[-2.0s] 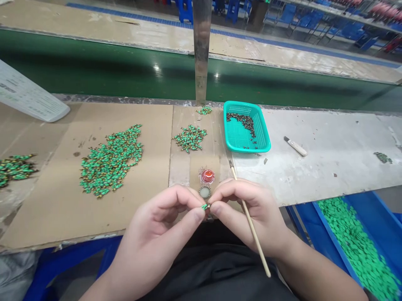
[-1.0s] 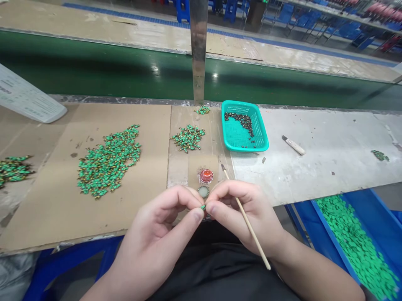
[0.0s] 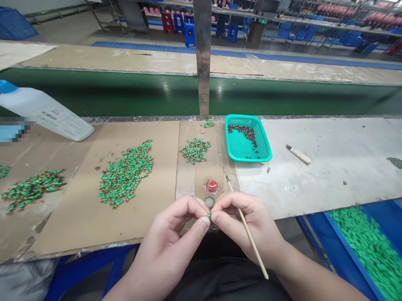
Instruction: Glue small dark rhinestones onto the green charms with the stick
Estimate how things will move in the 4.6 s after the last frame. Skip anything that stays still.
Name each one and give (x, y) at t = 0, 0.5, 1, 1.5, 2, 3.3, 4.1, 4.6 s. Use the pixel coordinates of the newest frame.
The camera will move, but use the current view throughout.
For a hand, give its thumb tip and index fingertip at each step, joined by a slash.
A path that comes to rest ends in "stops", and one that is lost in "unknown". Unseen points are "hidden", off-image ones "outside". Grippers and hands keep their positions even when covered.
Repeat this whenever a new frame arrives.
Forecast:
thin wooden glue brush stick: (247, 227) (249, 221) (280, 215) (281, 208) (282, 200) (264, 189) (244, 172) (248, 173)
small green charm: (209, 216) (214, 212) (180, 146) hidden hidden hidden hidden hidden
small green charm: hidden hidden hidden hidden (149, 154) (183, 188) (194, 192) (197, 194)
left hand: (210, 214)/(209, 229) (212, 209)/(210, 221) (181, 148)/(177, 142) (152, 141)/(148, 136) (157, 153)/(149, 151) (190, 190)/(179, 188) (198, 194)/(192, 192) (203, 195)/(195, 195)
right hand: (209, 218)/(215, 225) (214, 208)/(216, 218) (254, 189)/(241, 202) (267, 184)/(242, 191) (269, 175)/(243, 187) (239, 177)/(237, 179) (227, 173)/(232, 180) (230, 175)/(234, 182)

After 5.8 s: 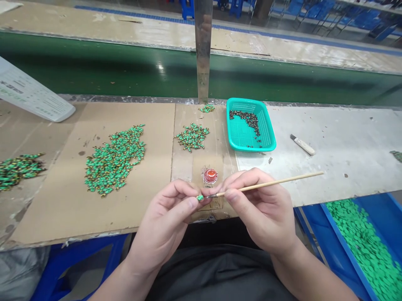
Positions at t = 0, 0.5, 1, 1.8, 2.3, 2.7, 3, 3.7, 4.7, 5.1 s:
thin wooden glue brush stick: (265, 185) (266, 182) (264, 180) (263, 182) (313, 134) (245, 113) (246, 124) (253, 206) (244, 206) (241, 204)
small green charm: (200, 198) (199, 199) (200, 199) (199, 199) (181, 190) (179, 191) (180, 189) (204, 199) (208, 199) (207, 196)
left hand: (209, 200)/(196, 201) (206, 198)/(195, 202) (205, 198)/(196, 201) (205, 198)/(195, 202) (184, 188)/(175, 192) (178, 186)/(172, 192) (179, 186)/(171, 190) (206, 199)/(195, 202) (212, 199)/(196, 202) (212, 197)/(196, 197)
right hand: (223, 190)/(226, 196) (224, 190)/(228, 194) (224, 190)/(229, 193) (224, 189)/(229, 195) (288, 113)/(268, 118) (236, 121)/(238, 114) unknown

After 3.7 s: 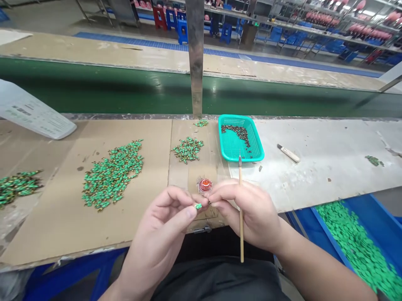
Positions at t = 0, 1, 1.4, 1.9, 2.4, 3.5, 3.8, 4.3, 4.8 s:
thin wooden glue brush stick: (241, 209) (234, 210) (232, 209) (243, 213) (237, 218) (235, 218) (240, 215) (253, 218) (262, 217)
small green charm: (199, 206) (202, 206) (201, 204) (204, 212) (203, 214) (202, 215) (203, 212) (196, 199) (184, 149)
small dark rhinestone: (209, 202) hidden hidden (209, 211) (207, 214) (206, 215) (207, 211) hidden hidden
left hand: (201, 205)/(191, 209) (206, 206)/(192, 209) (206, 204)/(192, 205) (204, 210)/(192, 211) (208, 211)/(193, 215) (204, 212)/(194, 218) (204, 210)/(190, 216) (191, 197)/(187, 201) (181, 151)/(177, 147)
right hand: (212, 204)/(205, 209) (214, 208)/(207, 212) (213, 205)/(204, 209) (211, 211)/(211, 218) (210, 212)/(209, 222) (210, 213)/(206, 224) (210, 211)/(208, 217) (218, 208)/(217, 211) (233, 205)/(229, 209)

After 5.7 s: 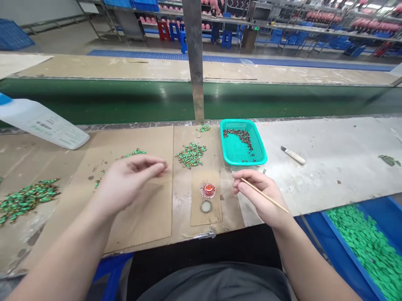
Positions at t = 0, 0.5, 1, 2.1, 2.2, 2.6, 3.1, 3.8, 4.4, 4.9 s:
thin wooden glue brush stick: (261, 193) (240, 173) (238, 172) (241, 188) (242, 188) (248, 190) stops
small green charm: hidden (188, 196) (195, 200) (199, 213) stops
left hand: (169, 162)/(162, 165) (198, 198)/(188, 200) (203, 206)/(192, 205) (201, 209)/(195, 222) (201, 209)/(195, 223) (204, 212)/(196, 224) (206, 212)/(199, 222) (203, 214)/(199, 223) stops
right hand: (237, 180)/(233, 181) (225, 177)/(226, 181) (222, 177)/(226, 181) (216, 196)/(221, 201) (215, 197)/(221, 202) (215, 207)/(217, 209) (217, 211)/(218, 210) (217, 209)/(219, 208) stops

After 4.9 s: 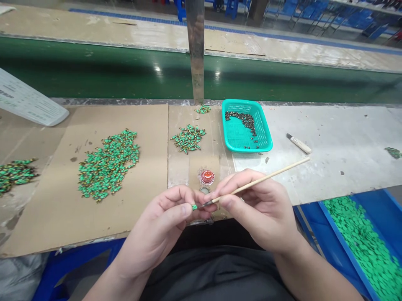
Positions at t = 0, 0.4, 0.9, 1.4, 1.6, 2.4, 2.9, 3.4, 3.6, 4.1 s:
thin wooden glue brush stick: (256, 181) (299, 134) (235, 117) (237, 117) (258, 128) (262, 215) (262, 210) (258, 211) (254, 210) (252, 214)
small green charm: (194, 207) (187, 192) (184, 193) (183, 195) (187, 193) (209, 207) (207, 207) (203, 208) (202, 205) (207, 204)
small dark rhinestone: hidden hidden hidden hidden hidden (216, 209) (218, 204) (217, 202) (215, 199) (213, 203)
left hand: (198, 203)/(193, 212) (196, 191)/(182, 195) (191, 189)/(180, 196) (189, 193)/(181, 198) (193, 191)/(186, 199) (211, 205)/(206, 211) (209, 205)/(204, 213) (200, 205)/(198, 210) (199, 204)/(198, 209) (206, 204)/(202, 212)
right hand: (217, 200)/(220, 201) (271, 117)/(258, 127) (223, 122)/(225, 116) (225, 121)/(228, 117) (236, 128)/(232, 128) (211, 218)/(222, 214) (211, 212)/(222, 207) (210, 208)/(219, 205) (211, 203)/(218, 206) (213, 200)/(219, 211)

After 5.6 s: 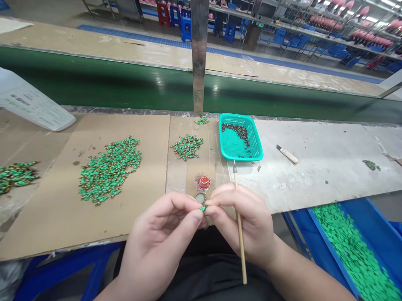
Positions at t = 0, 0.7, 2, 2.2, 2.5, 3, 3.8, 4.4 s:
thin wooden glue brush stick: (239, 222) (247, 219) (247, 218) (247, 219) (244, 219) (246, 226) (248, 228) (245, 224)
small dark rhinestone: (206, 207) (208, 207) (209, 207) (209, 207) (207, 207) (210, 215) (210, 214) (209, 210)
left hand: (204, 207)/(198, 216) (207, 209)/(201, 219) (209, 209)/(201, 219) (208, 208)/(202, 220) (208, 212)/(202, 221) (204, 216)/(201, 224) (202, 213)/(201, 223) (200, 213)/(204, 218)
right hand: (206, 211)/(206, 218) (203, 212)/(213, 218) (201, 212)/(214, 217) (204, 210)/(211, 217) (199, 215)/(210, 217) (207, 214)/(210, 225) (202, 220)/(209, 225) (203, 216)/(210, 219)

